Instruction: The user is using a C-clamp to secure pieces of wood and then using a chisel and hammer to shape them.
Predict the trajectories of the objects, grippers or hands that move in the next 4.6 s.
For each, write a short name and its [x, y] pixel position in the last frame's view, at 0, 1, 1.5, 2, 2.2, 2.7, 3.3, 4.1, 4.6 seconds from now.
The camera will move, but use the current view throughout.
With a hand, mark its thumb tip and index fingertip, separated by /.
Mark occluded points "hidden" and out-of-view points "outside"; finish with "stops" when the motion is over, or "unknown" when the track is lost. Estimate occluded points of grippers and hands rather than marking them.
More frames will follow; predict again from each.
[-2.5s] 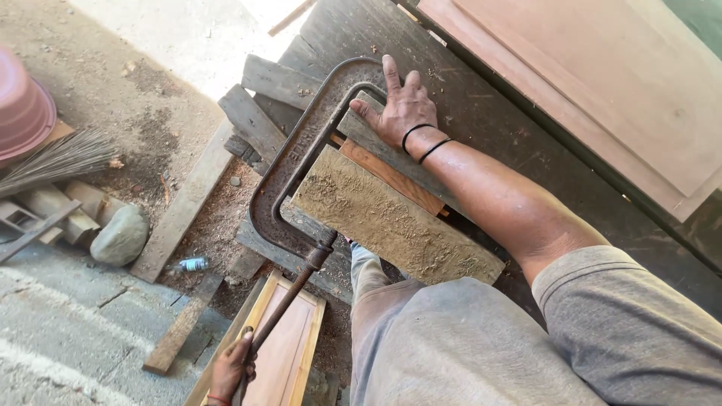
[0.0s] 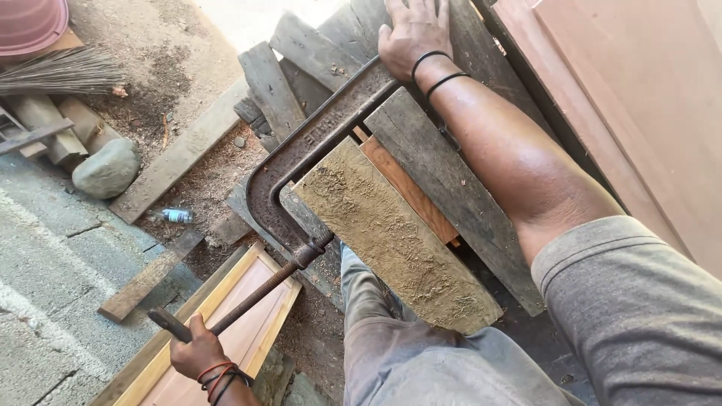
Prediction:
large iron C-clamp: [316, 133] [319, 138] [344, 128] [366, 121] [405, 125] [427, 112] [434, 113] [434, 125] [438, 109]
stack of wooden boards: [406, 209] [406, 209] [413, 218] [429, 238] [442, 245] [456, 232] [457, 241] [442, 248] [446, 244]
left hand: [195, 316]/[199, 331] [176, 327]/[186, 330] unknown

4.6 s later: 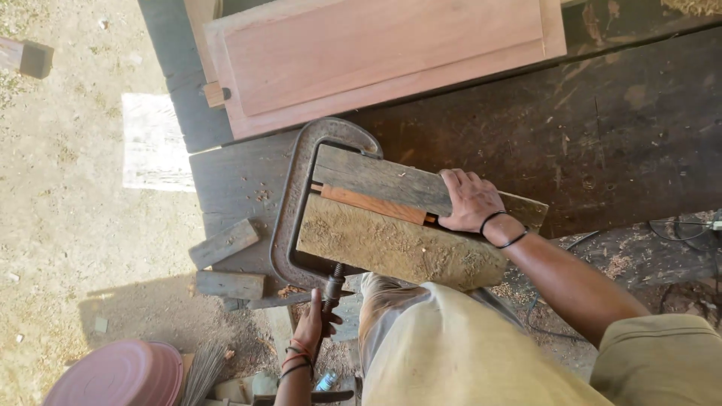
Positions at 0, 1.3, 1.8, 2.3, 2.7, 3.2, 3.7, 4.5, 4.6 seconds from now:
large iron C-clamp: [293, 197] [423, 138] [440, 124] [451, 117] [458, 126] [458, 126] [450, 121] [441, 123] [443, 128]
stack of wooden boards: [406, 222] [462, 225] [478, 223] [496, 209] [475, 218] [470, 213] [470, 204] stops
left hand: [315, 294]/[336, 308] [376, 240]/[344, 242] [383, 215]/[352, 212] [401, 222]/[375, 190] [444, 236]/[405, 197] [464, 280]/[414, 258] [453, 273]/[437, 267] [451, 270]/[434, 265] [451, 270]/[434, 271]
right hand: [436, 223]/[447, 171] [504, 275]/[550, 249] [504, 275]/[551, 246] [511, 269]/[564, 237] [511, 277]/[556, 246] [503, 270]/[545, 235] [505, 251]/[552, 213] [496, 240]/[539, 202] [500, 242]/[541, 203]

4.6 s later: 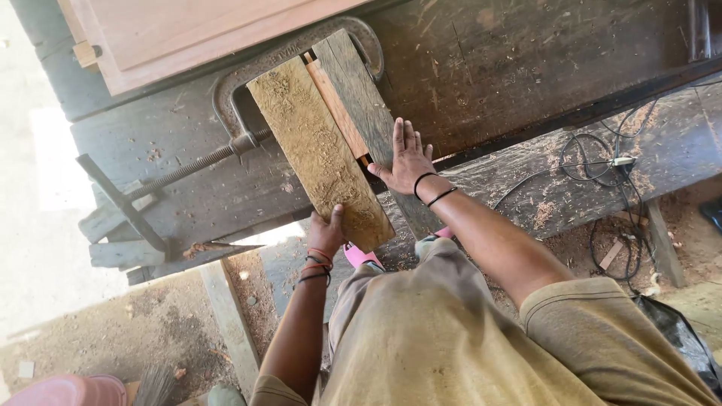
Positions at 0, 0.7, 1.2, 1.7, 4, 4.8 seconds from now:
large iron C-clamp: [271, 60] [275, 88] [262, 83] [225, 48] stops
stack of wooden boards: [344, 135] [362, 155] [355, 148] [312, 138] [320, 109] [320, 109]
left hand: [339, 206]/[330, 213] [361, 224]/[354, 235] [351, 221]/[346, 226] [232, 175]/[191, 164] unknown
right hand: [369, 165]/[401, 117] [409, 205]/[415, 131] [396, 198]/[405, 127] [333, 89]/[373, 70] outside outside

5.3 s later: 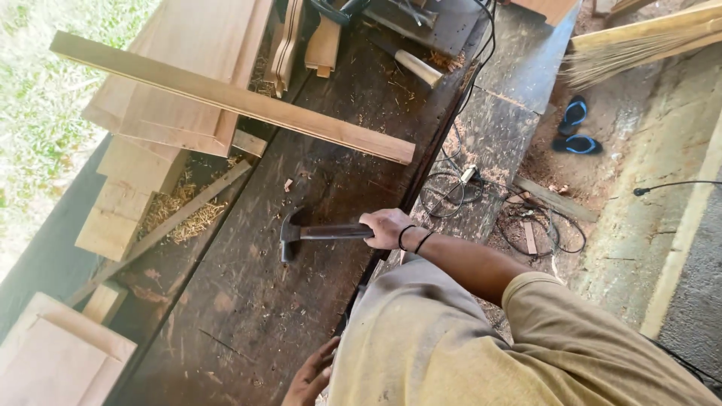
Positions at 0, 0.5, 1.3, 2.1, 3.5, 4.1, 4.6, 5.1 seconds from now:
claw hammer: [322, 232] [323, 210] stops
wide chisel with pale wooden handle: [406, 61] [406, 61] [406, 61] [406, 61] [425, 11] [382, 141] [255, 280] [214, 303]
narrow chisel with red handle: hidden outside outside outside [304, 231] [376, 284] [484, 377] [502, 379]
left hand: [330, 368]/[336, 341] [367, 299]/[367, 289] [400, 265]/[389, 260] [416, 247]/[400, 240] [299, 182]/[306, 181] [378, 264]/[375, 273] [497, 390]/[497, 400] [509, 389]/[504, 383]
right hand: [367, 238]/[367, 227] [431, 72]/[436, 68] outside outside [433, 35]/outside [406, 154]/[395, 135] [282, 292]/[266, 280] [287, 346]/[265, 343]

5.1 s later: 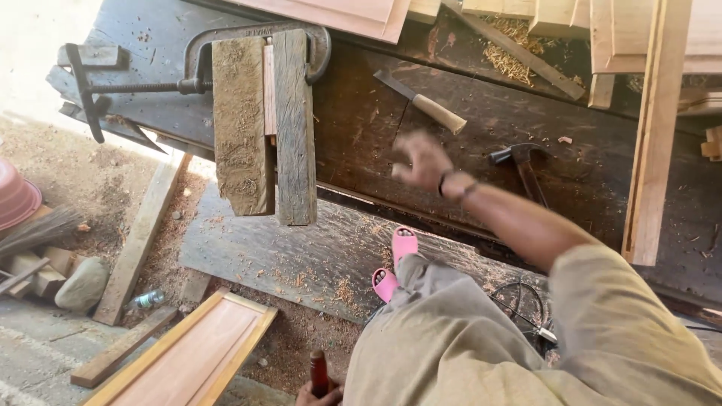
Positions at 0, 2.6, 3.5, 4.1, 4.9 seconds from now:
claw hammer: [528, 178] [528, 178] [472, 189] [494, 182] [491, 187]
narrow chisel with red handle: [319, 378] [123, 281] [186, 237] [203, 214] [346, 124]
left hand: [341, 387]/[341, 382] [124, 285]/[126, 286] [177, 243]/[176, 241] [196, 210]/[195, 205] [343, 124]/[348, 122]

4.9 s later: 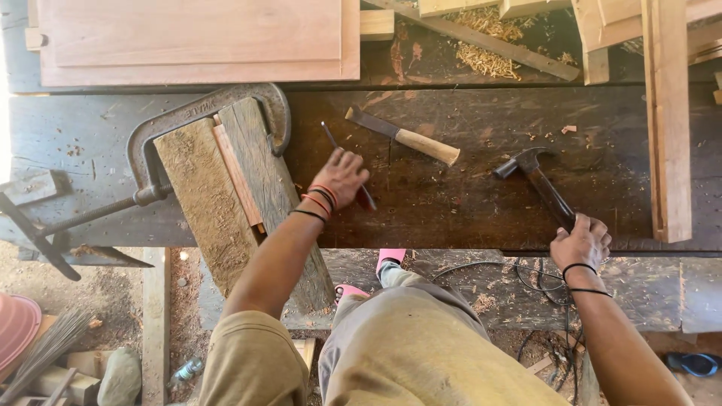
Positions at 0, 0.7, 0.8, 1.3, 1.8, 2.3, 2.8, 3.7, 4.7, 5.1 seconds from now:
claw hammer: [546, 192] [547, 192] [547, 189] [549, 193] [504, 193] [351, 233] [316, 241] [303, 233] [378, 204] [382, 203]
wide chisel with pale wooden handle: [404, 136] [404, 136] [404, 136] [422, 133] [48, 140] outside outside outside [9, 169] [12, 167]
narrow chisel with red handle: [350, 167] [330, 146] stops
left hand: [356, 183]/[359, 176] [348, 156]/[363, 127] [366, 150]/[386, 122] [428, 137]/[432, 129] [82, 138]/[79, 125] [3, 182]/[3, 177] outside [0, 196]/outside [10, 155]/[30, 159] [19, 154]/[33, 146]
right hand: [559, 232]/[577, 214] [563, 232]/[578, 215] [563, 231]/[579, 214] [562, 237]/[578, 231] [488, 245]/[497, 250] [335, 268]/[343, 265] [306, 276]/[317, 273] [296, 270]/[306, 265] [364, 239]/[374, 243] [367, 239]/[377, 242]

